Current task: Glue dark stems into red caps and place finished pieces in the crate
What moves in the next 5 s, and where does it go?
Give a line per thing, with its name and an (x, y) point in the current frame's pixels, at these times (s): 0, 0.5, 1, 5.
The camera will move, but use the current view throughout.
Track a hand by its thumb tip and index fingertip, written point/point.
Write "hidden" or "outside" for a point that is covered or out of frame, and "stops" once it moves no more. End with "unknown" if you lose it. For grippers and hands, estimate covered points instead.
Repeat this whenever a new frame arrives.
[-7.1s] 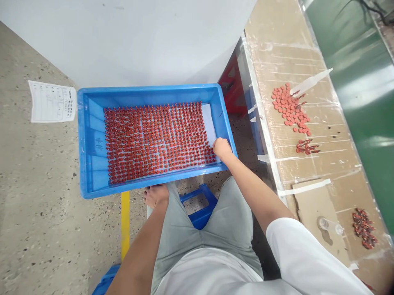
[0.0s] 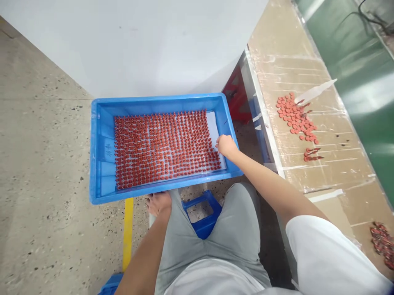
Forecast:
right hand: (217, 146)/(217, 146) (218, 146)/(217, 147) (215, 147)/(217, 147) (221, 136)/(222, 138)

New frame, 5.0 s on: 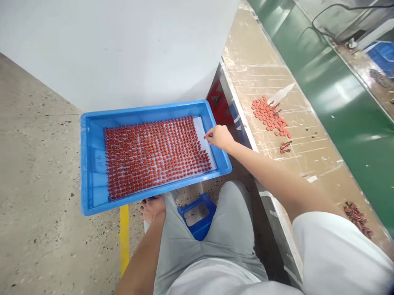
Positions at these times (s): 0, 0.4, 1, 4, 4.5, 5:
red cap with dark stem: (206, 137) (204, 141) (203, 147) hidden hidden hidden
red cap with dark stem: hidden hidden hidden (290, 156) (224, 142) (201, 142)

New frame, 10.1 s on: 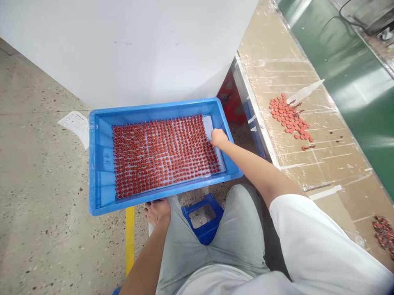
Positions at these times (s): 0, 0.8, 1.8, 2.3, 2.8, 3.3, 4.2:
red cap with dark stem: (306, 147) (306, 147) (275, 126) (210, 134) (209, 137) stops
right hand: (210, 142)/(211, 141) (324, 137)/(330, 136) (279, 128)/(280, 126) (209, 134)/(210, 136) (208, 137)/(209, 140) stops

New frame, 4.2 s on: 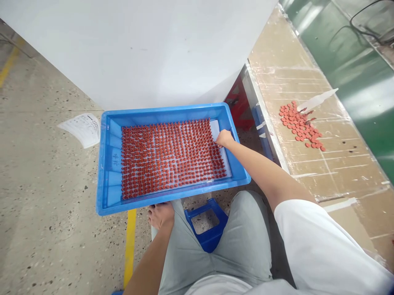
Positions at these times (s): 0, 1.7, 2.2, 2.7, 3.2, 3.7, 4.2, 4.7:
right hand: (216, 143)/(216, 145) outside outside outside outside outside outside outside

